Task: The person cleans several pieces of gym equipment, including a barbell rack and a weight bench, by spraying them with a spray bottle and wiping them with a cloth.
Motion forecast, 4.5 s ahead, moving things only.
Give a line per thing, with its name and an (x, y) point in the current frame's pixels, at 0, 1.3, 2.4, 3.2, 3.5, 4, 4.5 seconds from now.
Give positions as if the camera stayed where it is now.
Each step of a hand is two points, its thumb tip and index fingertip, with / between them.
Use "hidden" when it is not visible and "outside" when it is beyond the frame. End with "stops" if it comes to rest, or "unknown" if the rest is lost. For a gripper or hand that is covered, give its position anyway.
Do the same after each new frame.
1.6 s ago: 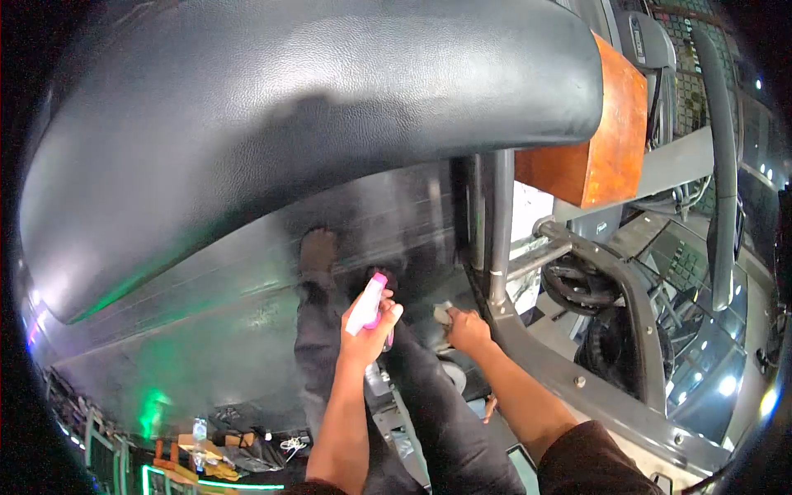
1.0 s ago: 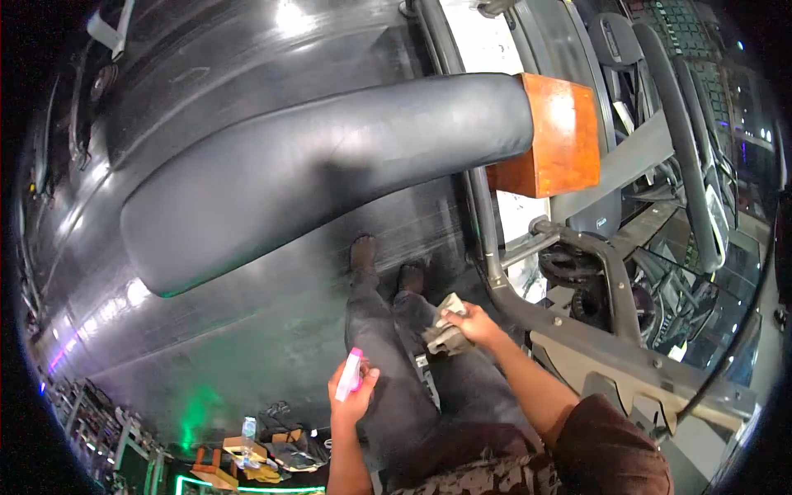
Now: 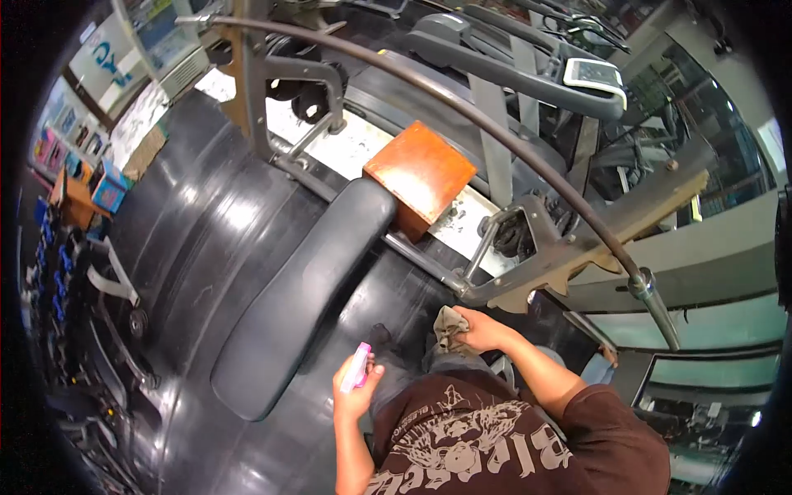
pink and white spray bottle: (356, 369) (550, 333) (667, 307) (699, 294) (699, 290) (670, 281) (647, 285)
beige cleaning cloth: (450, 330) (653, 321) (751, 224) (717, 225) (712, 225) (731, 205) (631, 243)
left hand: (382, 368)/(370, 357) (569, 346)/(557, 327) (670, 308)/(670, 292) (699, 285)/(700, 280) (702, 281)/(698, 274) (670, 282)/(675, 261) (650, 287)/(653, 269)
right hand: (453, 338)/(450, 322) (654, 328)/(650, 305) (750, 227)/(756, 215) (721, 226)/(720, 211) (715, 227)/(714, 211) (723, 213)/(738, 203) (632, 259)/(628, 257)

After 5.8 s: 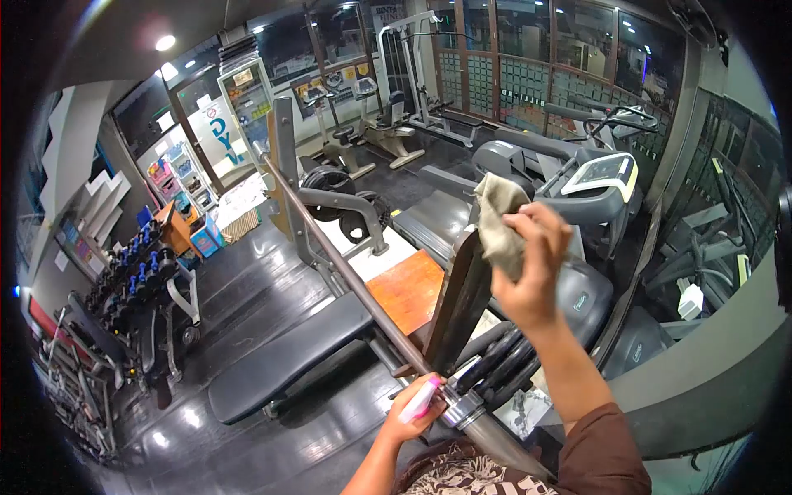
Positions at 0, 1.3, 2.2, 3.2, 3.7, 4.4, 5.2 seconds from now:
beige cleaning cloth: (501, 223) (450, 351) (480, 350) (508, 204) (558, 206) (515, 175) (504, 172)
right hand: (498, 252)/(509, 217) (466, 369)/(449, 344) (488, 350)/(477, 309) (508, 229)/(512, 183) (551, 210)/(564, 190) (493, 152)/(490, 159) (498, 171)/(496, 163)

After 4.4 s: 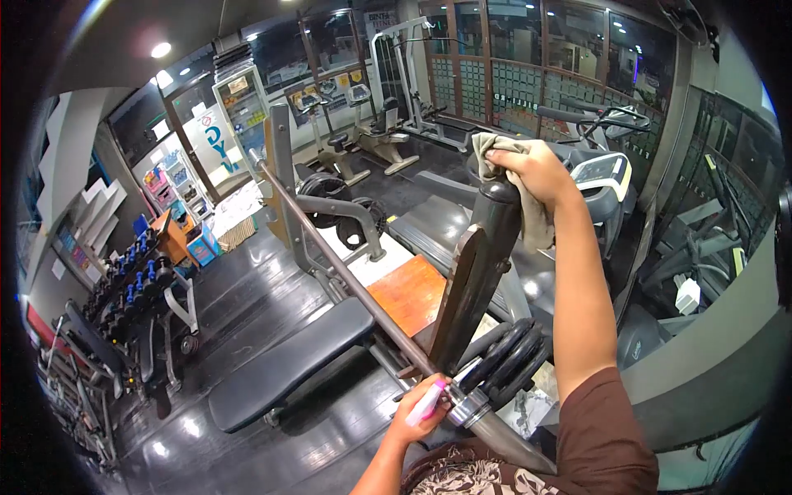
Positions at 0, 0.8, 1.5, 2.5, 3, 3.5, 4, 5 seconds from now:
beige cleaning cloth: (514, 176) (504, 173) (487, 202) (494, 189) (503, 176) (501, 199) (518, 176) (529, 257)
right hand: (492, 154)/(489, 161) (499, 172)/(495, 165) (485, 207)/(476, 197) (492, 197)/(486, 179) (501, 184)/(495, 175) (497, 186)/(491, 171) (516, 168)/(513, 156) (518, 277)/(528, 244)

